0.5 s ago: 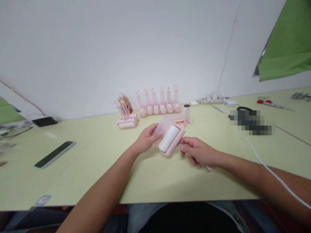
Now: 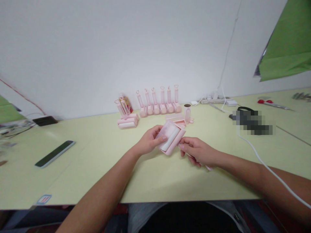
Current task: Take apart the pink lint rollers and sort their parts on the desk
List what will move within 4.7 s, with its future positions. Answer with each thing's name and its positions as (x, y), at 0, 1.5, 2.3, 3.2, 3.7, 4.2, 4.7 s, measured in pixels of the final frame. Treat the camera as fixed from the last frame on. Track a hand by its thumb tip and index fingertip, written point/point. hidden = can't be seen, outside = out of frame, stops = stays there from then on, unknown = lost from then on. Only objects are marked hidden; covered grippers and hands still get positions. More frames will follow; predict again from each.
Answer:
pink lint roller with white roll: (173, 140) (127, 131) (128, 127) (123, 129) stops
translucent pink roller cover: (167, 133) (129, 130) (131, 128) (123, 131) stops
white adhesive roll: (187, 111) (187, 111) (187, 111) (187, 111) (187, 111) (188, 110) (165, 130)
left hand: (168, 138)/(168, 132) (122, 133)/(121, 128) (128, 123)/(121, 121) (150, 119)/(147, 111) (175, 148)/(175, 149) (174, 149)/(175, 149) (174, 136)/(168, 122)
right hand: (180, 147)/(180, 151) (179, 144)/(176, 147) (178, 151)/(175, 151) (181, 140)/(180, 140) (197, 107)/(191, 105) (195, 106)/(196, 108) (176, 129)/(180, 136)

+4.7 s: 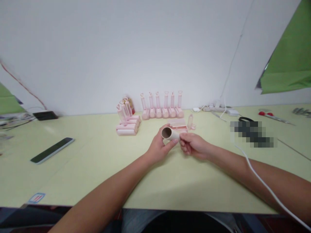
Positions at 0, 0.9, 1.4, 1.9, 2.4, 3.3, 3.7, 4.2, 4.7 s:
white adhesive roll: (171, 134) (167, 137) (171, 141) (173, 143) (173, 143) (166, 142) (164, 141) (163, 138) (166, 136)
round pink end cap: (183, 135) (183, 140) (184, 136) (177, 136) (176, 136) (166, 130) (160, 129) (154, 129) hidden
round pink end cap: (173, 133) (173, 133) (173, 133) (173, 133) (173, 133) (173, 133) (173, 133) (177, 140) (178, 139)
left hand: (177, 141)/(171, 127) (173, 142)/(170, 136) (176, 147)/(174, 139) (178, 151)/(178, 140) (178, 150)/(177, 140) (172, 139)/(167, 128) (168, 134)/(162, 129) (162, 127)/(157, 129) (160, 127)/(158, 133)
right hand: (179, 134)/(183, 141) (183, 141)/(182, 139) (184, 134)/(177, 128) (181, 138)/(182, 139) (180, 140)/(178, 137) (175, 146)/(172, 137) (176, 145)/(173, 137) (177, 146)/(177, 143) (178, 140)/(176, 138)

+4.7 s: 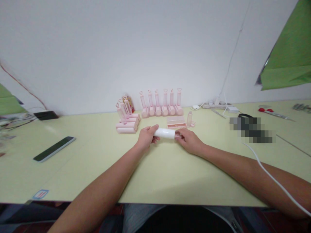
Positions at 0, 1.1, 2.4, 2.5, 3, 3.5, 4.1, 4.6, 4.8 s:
white adhesive roll: (165, 133) (162, 131) (167, 133) (168, 133) (164, 129) (159, 131) stops
round pink end cap: (177, 136) (175, 133) (179, 133) (179, 132) (175, 127) (164, 133) (161, 142) hidden hidden
left hand: (159, 125)/(157, 130) (156, 125)/(154, 129) (161, 128)/(162, 131) (161, 128)/(163, 131) (157, 126)/(160, 129) (155, 123)/(157, 126) (163, 129)/(157, 122) stops
right hand: (177, 137)/(175, 136) (178, 140)/(175, 136) (180, 136)/(179, 130) (180, 136)/(180, 129) (178, 141)/(175, 127) (173, 157)/(164, 138) (187, 134)/(184, 125) (183, 134)/(183, 128) (183, 134)/(185, 132)

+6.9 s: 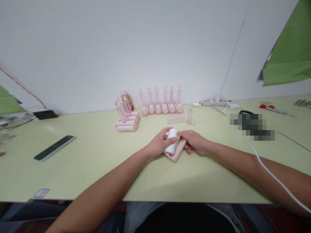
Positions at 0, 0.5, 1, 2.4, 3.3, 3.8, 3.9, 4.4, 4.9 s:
white adhesive roll: (172, 141) (168, 138) (172, 138) (170, 142) (168, 139) (168, 137) (168, 135) (167, 135) (163, 135)
round pink end cap: hidden hidden hidden (174, 143) (175, 138) (175, 136) (175, 133) hidden hidden
pink roller frame: (179, 150) (173, 148) (178, 146) (178, 142) (176, 141) (176, 139) (174, 138) (171, 139) (164, 141)
left hand: (178, 139)/(175, 130) (171, 142)/(174, 125) (177, 141)/(178, 132) (174, 148)/(170, 141) (177, 145)/(166, 138) (175, 144)/(166, 136) (173, 141)/(165, 135) (169, 139)/(165, 129) (195, 157)/(195, 154)
right hand: (177, 133)/(180, 140) (179, 129)/(174, 140) (177, 135)/(173, 141) (174, 145)/(173, 142) (175, 142)/(173, 139) (176, 137)/(173, 135) (181, 129)/(176, 130) (198, 116)/(187, 121) (199, 115)/(189, 121)

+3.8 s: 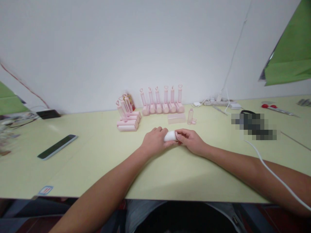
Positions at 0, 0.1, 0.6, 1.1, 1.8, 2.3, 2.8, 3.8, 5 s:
pink roller frame: (176, 138) (175, 137) (171, 138) (165, 139) (165, 139) (165, 139) (165, 139) (170, 138) (169, 139)
left hand: (176, 143)/(166, 136) (174, 141)/(166, 134) (170, 138)/(166, 128) (196, 156)/(196, 153) (201, 154)/(197, 158) (212, 192)/(203, 195) (193, 151)/(189, 150) (169, 142)/(168, 130) (171, 140)/(167, 130)
right hand: (176, 136)/(173, 135) (182, 128)/(177, 129) (198, 115)/(188, 120) (200, 115)/(190, 120) (199, 115)/(189, 117) (199, 115)/(191, 117) (187, 122)/(186, 123) (189, 130)/(188, 119) (200, 115)/(199, 117)

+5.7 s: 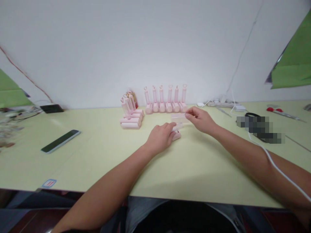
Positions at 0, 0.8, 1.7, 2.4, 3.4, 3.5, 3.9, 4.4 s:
translucent pink roller handle: (181, 118) (181, 135) (182, 139) (181, 140) (180, 134) (182, 136) (185, 140) (190, 149)
pink handle cap with ring: (195, 126) (189, 132) (191, 137) (191, 139) (193, 142) (198, 149) (194, 150) (202, 161)
left hand: (175, 134)/(177, 126) (183, 140)/(180, 137) (183, 145)/(180, 138) (184, 146)/(180, 139) (180, 138)/(178, 130) (181, 139)/(180, 131) (183, 141)/(183, 133) (181, 135)/(179, 136)
right hand: (186, 118)/(186, 116) (189, 130)/(189, 133) (188, 137)/(195, 147) (187, 139)/(194, 149) (190, 139)/(185, 142) (189, 141)/(187, 145) (187, 145)/(185, 146) (184, 144)/(178, 137)

